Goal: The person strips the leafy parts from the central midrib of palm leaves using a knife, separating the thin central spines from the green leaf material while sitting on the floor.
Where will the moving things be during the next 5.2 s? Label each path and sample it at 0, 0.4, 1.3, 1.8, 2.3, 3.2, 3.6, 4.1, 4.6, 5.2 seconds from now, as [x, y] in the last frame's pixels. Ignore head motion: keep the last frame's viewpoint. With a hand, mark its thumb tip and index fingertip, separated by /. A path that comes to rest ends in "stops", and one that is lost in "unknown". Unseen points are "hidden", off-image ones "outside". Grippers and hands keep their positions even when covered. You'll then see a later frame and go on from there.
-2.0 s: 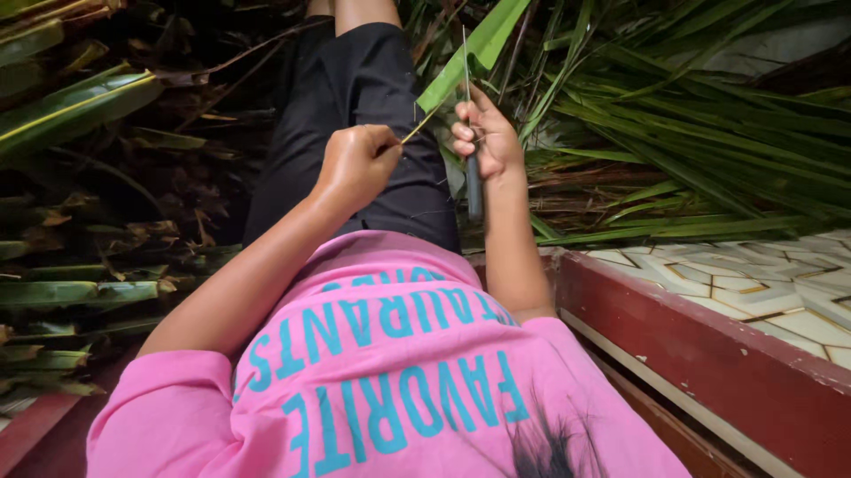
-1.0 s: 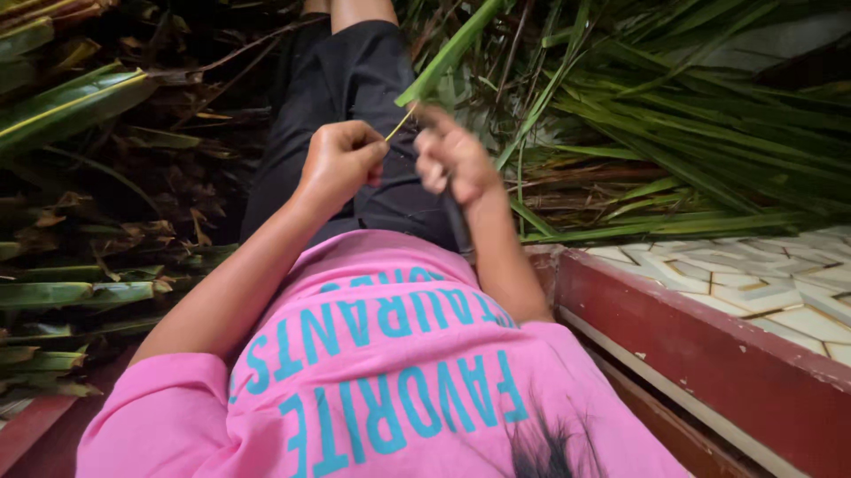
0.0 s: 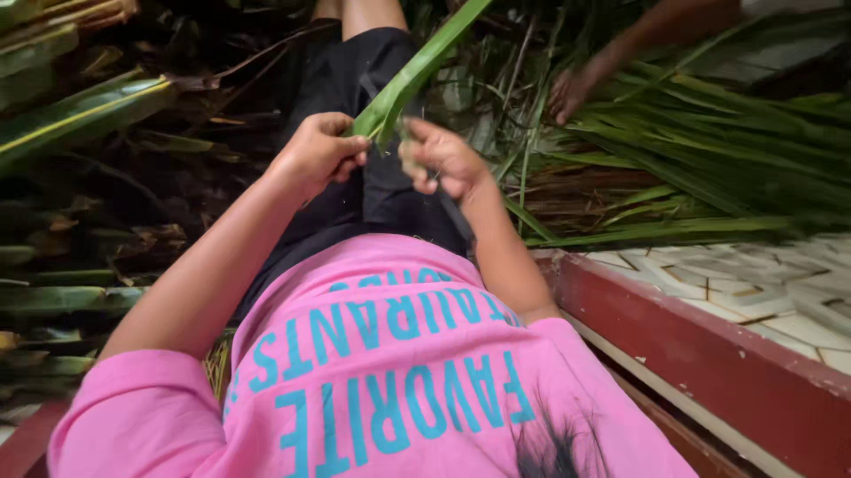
knife with dark handle: [423, 166] [481, 77] [491, 83] [418, 174] [421, 162] [491, 136] [436, 173] [440, 177] [437, 188] [462, 138]
green palm leaflet with midrib: [419, 69] [393, 89] [404, 116] [409, 63] [421, 61] [387, 50] [433, 77] [443, 83] [433, 62] [464, 43]
left hand: [370, 148]/[370, 144] [323, 186]/[313, 189] [301, 240]/[289, 250] [359, 154]/[361, 136] [361, 154]/[370, 157] [251, 201]/[264, 194] [330, 202]/[341, 191] [349, 210]/[364, 208] [371, 181]/[381, 174] [361, 192]/[372, 188]
right hand: [411, 155]/[404, 123] [461, 60]/[460, 21] [480, 62]/[479, 20] [411, 167]/[395, 130] [407, 161]/[399, 115] [490, 111]/[475, 99] [429, 153]/[422, 124] [434, 164]/[429, 127] [427, 178]/[416, 136] [455, 123]/[449, 91]

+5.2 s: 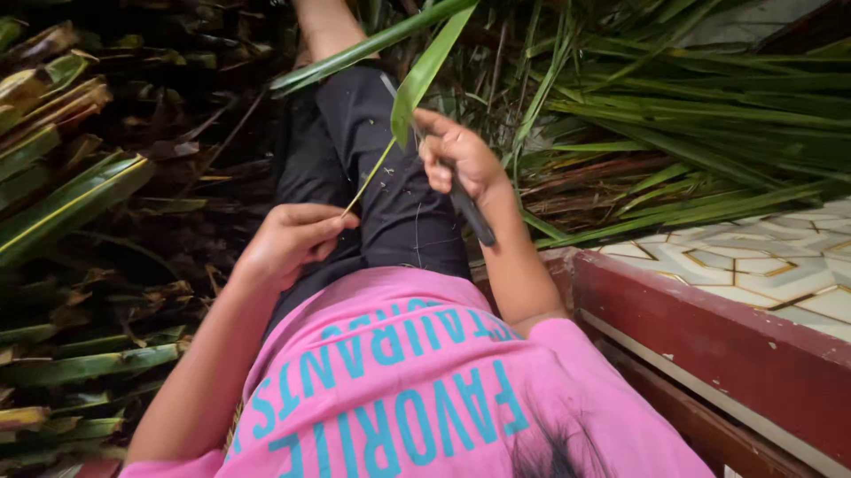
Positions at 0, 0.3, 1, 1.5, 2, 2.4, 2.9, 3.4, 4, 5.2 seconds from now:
knife with dark handle: [439, 162] [456, 153] [438, 171] [426, 160] [423, 177] [411, 178] [425, 177] [460, 153] [449, 154] [438, 161]
green palm leaflet with midrib: [423, 73] [430, 88] [417, 92] [389, 112] [379, 127] [362, 140] [369, 165] [386, 169] [370, 175] [388, 150]
left hand: [343, 233]/[354, 227] [325, 240]/[335, 234] [344, 226]/[355, 226] [258, 173]/[281, 190] [372, 182]/[372, 175] [359, 195]/[359, 190] [381, 191]/[375, 182] [392, 194]/[390, 190] [367, 228]/[365, 215] [371, 199]/[373, 198]
right hand: [429, 149]/[419, 119] [443, 138]/[432, 107] [426, 159]/[414, 129] [416, 148]/[405, 118] [408, 171]/[394, 136] [398, 170]/[388, 130] [413, 167]/[405, 134] [441, 135]/[436, 124] [439, 145]/[428, 115] [428, 139]/[433, 118]

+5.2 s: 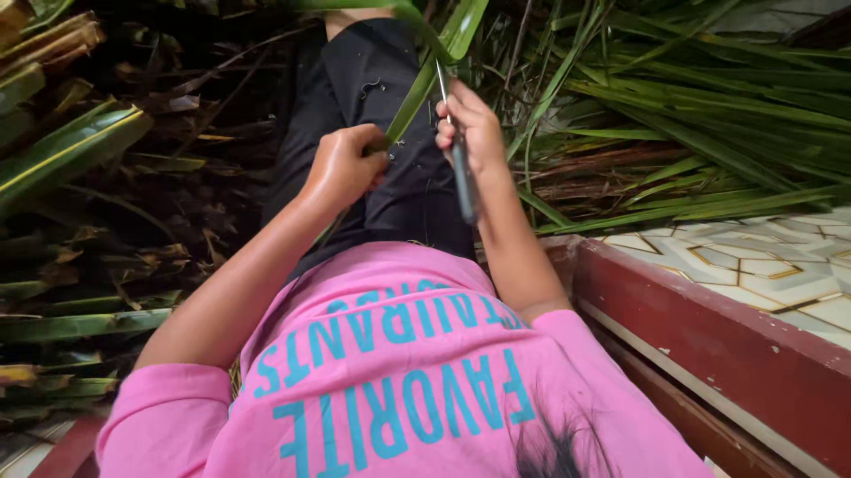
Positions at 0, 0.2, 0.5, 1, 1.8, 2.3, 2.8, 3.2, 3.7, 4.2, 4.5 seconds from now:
knife with dark handle: [453, 133] [438, 144] [468, 97] [440, 158] [451, 159] [494, 97] [485, 137] [507, 117] [572, 79] [456, 167] [568, 90]
green palm leaflet with midrib: [403, 117] [394, 128] [396, 130] [388, 142] [425, 109] [401, 123] [400, 139] [403, 144] [399, 140] [387, 101] [418, 122]
left hand: [381, 168]/[383, 168] [388, 169]/[386, 167] [372, 189]/[364, 191] [370, 195]/[369, 189] [432, 126]/[430, 124] [389, 154]/[387, 166] [382, 173]/[380, 185] [365, 197]/[363, 207] [296, 233]/[299, 241] [381, 143]/[368, 150] [371, 191]/[370, 183]
right hand: [446, 108]/[452, 86] [440, 108]/[432, 83] [467, 73]/[469, 64] [435, 141]/[426, 117] [447, 144]/[446, 107] [489, 79]/[484, 70] [476, 123]/[475, 89] [509, 96]/[507, 72] [590, 38]/[581, 23] [451, 149]/[431, 112] [574, 38]/[567, 39]

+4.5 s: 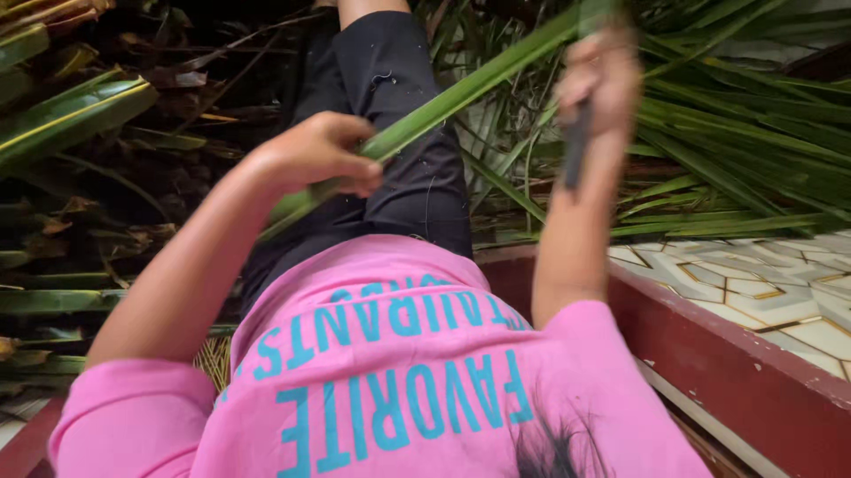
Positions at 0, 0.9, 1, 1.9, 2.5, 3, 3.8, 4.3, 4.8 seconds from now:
knife with dark handle: [584, 93] [433, 183] [430, 187] [519, 131] [473, 159] [486, 140] [461, 154] [478, 132] [465, 150]
green palm leaflet with midrib: [432, 114] [399, 110] [400, 110] [420, 122] [450, 93] [436, 106] [432, 110] [418, 138] [415, 126]
left hand: [380, 181]/[378, 172] [390, 152]/[385, 150] [392, 153]/[387, 150] [302, 243]/[300, 210] [434, 129]/[422, 128] [406, 159]/[392, 157] [410, 144]/[403, 150] [392, 190]/[389, 175] [383, 182]/[381, 174]
right hand: [595, 41]/[587, 42] [419, 172]/[414, 127] [419, 175]/[412, 131] [516, 118]/[514, 77] [467, 155]/[456, 113] [484, 129]/[482, 88] [462, 138]/[460, 93] [484, 113]/[483, 75] [460, 143]/[458, 98]

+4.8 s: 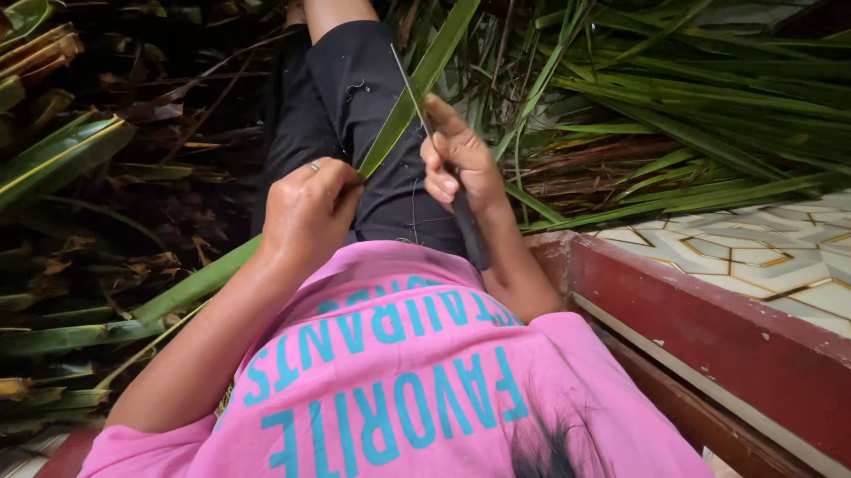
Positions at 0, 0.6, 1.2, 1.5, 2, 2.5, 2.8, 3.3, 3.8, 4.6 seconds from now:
knife with dark handle: [439, 157] [480, 124] [451, 154] [506, 124] [434, 184] [410, 184] [465, 124] [454, 140] [446, 148] [478, 102]
green palm leaflet with midrib: [386, 139] [404, 135] [412, 121] [419, 135] [409, 106] [437, 81] [443, 77] [446, 64] [424, 103] [449, 70]
left hand: [362, 197]/[357, 190] [363, 208]/[371, 182] [376, 189]/[365, 199] [340, 232]/[331, 243] [364, 182]/[363, 165] [368, 182]/[364, 177] [331, 199]/[332, 187] [349, 172]/[353, 172] [357, 194]/[365, 201] [227, 295]/[239, 307]
right hand: [433, 151]/[426, 107] [487, 114]/[486, 77] [452, 148]/[445, 110] [513, 111]/[508, 81] [428, 164]/[419, 127] [410, 164]/[400, 146] [457, 101]/[453, 79] [443, 124]/[432, 88] [432, 136]/[412, 102] [469, 82]/[454, 57]

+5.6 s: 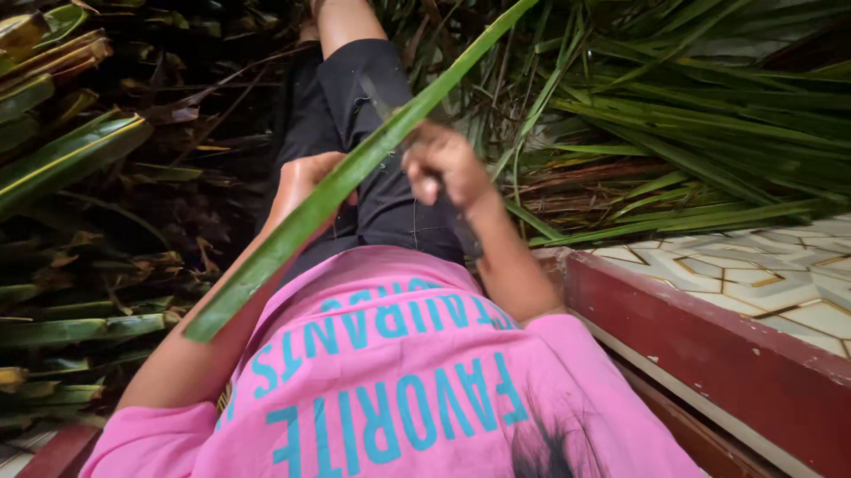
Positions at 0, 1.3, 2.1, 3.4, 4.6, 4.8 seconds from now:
knife with dark handle: [423, 166] [457, 140] [447, 157] [477, 160] [465, 175] [458, 177]
green palm leaflet with midrib: [392, 130] [386, 153] [382, 132] [411, 169] [406, 145] [402, 140]
left hand: [350, 198]/[361, 193] [351, 205]/[366, 203] [372, 191]/[371, 164] [376, 205]/[357, 165] [405, 174]/[394, 173] [405, 175]/[398, 178]
right hand: [416, 153]/[405, 127] [452, 120]/[451, 98] [444, 143]/[444, 111] [474, 157]/[471, 110] [457, 162]/[451, 121] [455, 168]/[449, 124]

